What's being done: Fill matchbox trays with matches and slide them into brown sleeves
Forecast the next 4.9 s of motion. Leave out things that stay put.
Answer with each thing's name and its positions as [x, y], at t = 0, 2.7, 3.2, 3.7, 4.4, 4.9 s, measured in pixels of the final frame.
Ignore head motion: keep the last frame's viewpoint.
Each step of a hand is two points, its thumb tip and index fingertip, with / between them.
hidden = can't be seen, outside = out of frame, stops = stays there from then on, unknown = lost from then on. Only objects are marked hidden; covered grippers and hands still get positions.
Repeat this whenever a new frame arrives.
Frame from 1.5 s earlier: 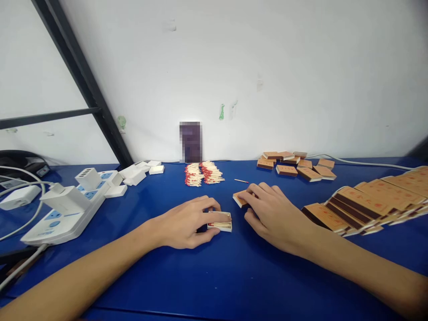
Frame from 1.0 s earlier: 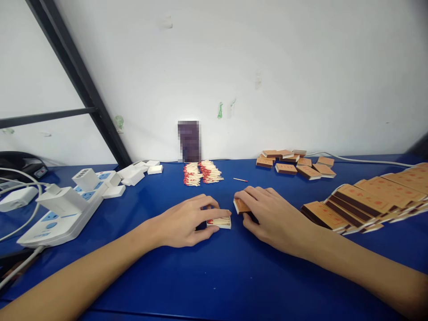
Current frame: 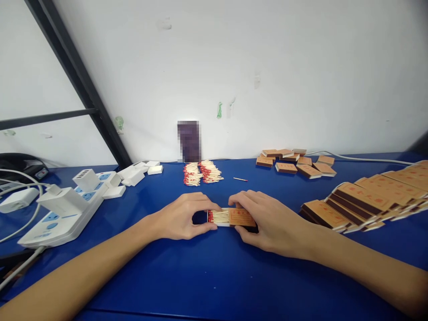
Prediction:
brown matchbox sleeve: [242, 218] [318, 209] [329, 214] stops
white matchbox tray: hidden [147, 172] [170, 193] [205, 215] stops
group of three brown sleeves: [267, 157] [267, 157] [259, 160] [252, 162] [251, 170] [251, 170]
left hand: [217, 228]/[223, 212] [157, 175]/[161, 166] [176, 198]/[182, 197] [196, 187]/[202, 186] [191, 186]/[193, 186] [192, 185]/[191, 189]
right hand: [242, 225]/[230, 210] [313, 206]/[318, 217] [254, 162]/[255, 164] [251, 183]/[237, 178] [229, 186]/[225, 187] [231, 203]/[219, 204]

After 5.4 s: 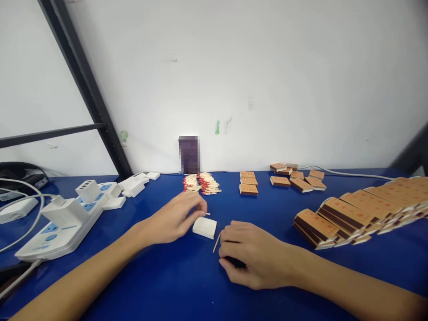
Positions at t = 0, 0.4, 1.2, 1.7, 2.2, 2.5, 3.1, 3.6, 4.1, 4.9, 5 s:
red-tipped match: [217, 243] [214, 235] [209, 221] hidden hidden hidden hidden hidden hidden hidden hidden
red-tipped match: [205, 213] [207, 229] [207, 229] hidden hidden hidden hidden hidden hidden hidden hidden
red-tipped match: hidden hidden hidden [193, 202] [207, 225] hidden hidden hidden hidden hidden hidden
left hand: [205, 211]/[203, 217] [198, 204]/[201, 207] [187, 201]/[185, 202] [190, 201]/[186, 205] [207, 226]/[203, 228] [193, 203]/[187, 205] [183, 199]/[183, 203] [200, 219]/[199, 222] [187, 198]/[185, 200] [197, 208]/[196, 210] [190, 201]/[194, 200]
right hand: [223, 261]/[231, 269] [223, 252]/[227, 256] [218, 221]/[213, 226] [213, 239]/[204, 227] [221, 237]/[215, 226] [221, 237]/[213, 229] [220, 236]/[217, 240] [222, 238]/[211, 222] [218, 235]/[215, 238] [218, 237]/[208, 223] [218, 236]/[209, 224]

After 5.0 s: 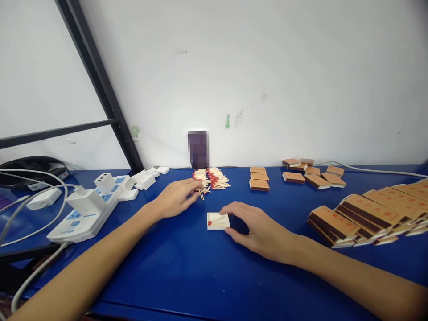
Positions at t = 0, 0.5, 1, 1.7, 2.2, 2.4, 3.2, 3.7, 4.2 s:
red-tipped match: hidden [208, 198] [213, 205] [216, 219] hidden hidden hidden hidden hidden
red-tipped match: hidden hidden hidden hidden [212, 207] [214, 198] hidden hidden hidden
left hand: [200, 194]/[203, 194] [206, 197]/[204, 199] [212, 205]/[213, 206] [216, 209]/[217, 212] [211, 204]/[209, 209] [213, 196]/[220, 193] [201, 184]/[199, 191] [208, 196]/[208, 196] [204, 194]/[200, 199]
right hand: [228, 229]/[219, 217] [228, 229]/[219, 216] [229, 230]/[219, 213] [229, 229]/[223, 215] [229, 231]/[222, 214] [229, 222]/[224, 206] [224, 216]/[223, 220] [219, 188]/[215, 188] [212, 189]/[211, 191]

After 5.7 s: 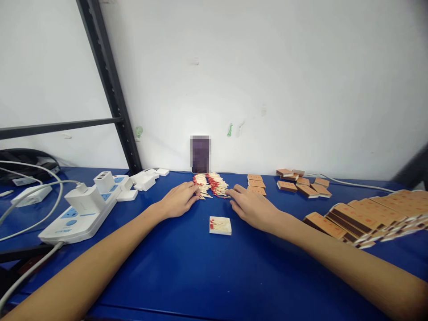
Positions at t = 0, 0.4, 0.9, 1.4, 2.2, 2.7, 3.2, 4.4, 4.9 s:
red-tipped match: hidden [226, 198] [227, 208] hidden hidden hidden hidden hidden hidden
red-tipped match: hidden hidden hidden hidden hidden [208, 200] [226, 219] hidden hidden
left hand: [199, 196]/[197, 199] [218, 211]/[215, 214] [203, 194]/[197, 200] [203, 200]/[199, 203] [199, 196]/[202, 196] [200, 195]/[200, 198] [215, 215]/[216, 217] [214, 208]/[211, 211] [200, 202]/[196, 205]
right hand: [232, 200]/[228, 198] [232, 198]/[232, 201] [232, 207]/[232, 212] [232, 204]/[230, 204] [234, 200]/[236, 208] [228, 197]/[228, 197] [226, 195]/[228, 198] [225, 194]/[225, 196] [228, 208]/[234, 218]

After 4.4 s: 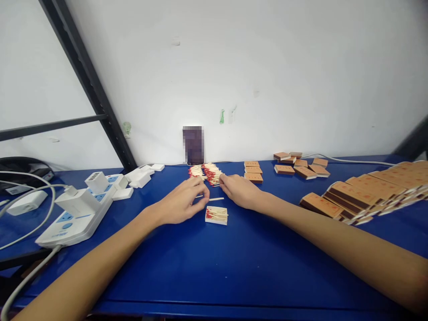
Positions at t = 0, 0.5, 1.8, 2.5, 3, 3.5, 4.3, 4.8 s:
red-tipped match: hidden hidden [199, 193] [217, 206] hidden hidden hidden hidden
left hand: [208, 200]/[207, 203] [195, 194]/[192, 197] [197, 191]/[196, 194] [214, 203]/[212, 208] [196, 188]/[197, 188] [197, 189]/[195, 191] [216, 203]/[211, 205] [195, 191]/[194, 191]
right hand: [220, 184]/[222, 186] [223, 198]/[230, 207] [225, 187]/[227, 190] [226, 191]/[226, 191] [222, 194]/[230, 202] [224, 183]/[221, 183] [220, 188]/[217, 187] [220, 207]/[225, 212]

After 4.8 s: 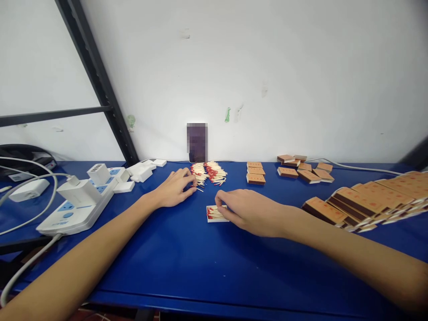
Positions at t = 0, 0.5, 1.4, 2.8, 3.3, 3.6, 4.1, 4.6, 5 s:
red-tipped match: hidden hidden hidden [199, 189] [219, 202] hidden hidden hidden hidden
left hand: [197, 187]/[195, 188] [216, 206]/[214, 208] [195, 185]/[193, 188] [195, 190]/[190, 190] [211, 203]/[207, 207] [207, 193]/[204, 195] [195, 185]/[193, 188] [203, 186]/[199, 193] [199, 183]/[191, 194]
right hand: [221, 205]/[226, 210] [222, 184]/[220, 183] [227, 185]/[223, 183] [234, 191]/[231, 195] [228, 180]/[226, 180] [229, 184]/[228, 184] [226, 207]/[232, 212] [228, 187]/[228, 188] [229, 189]/[232, 197]

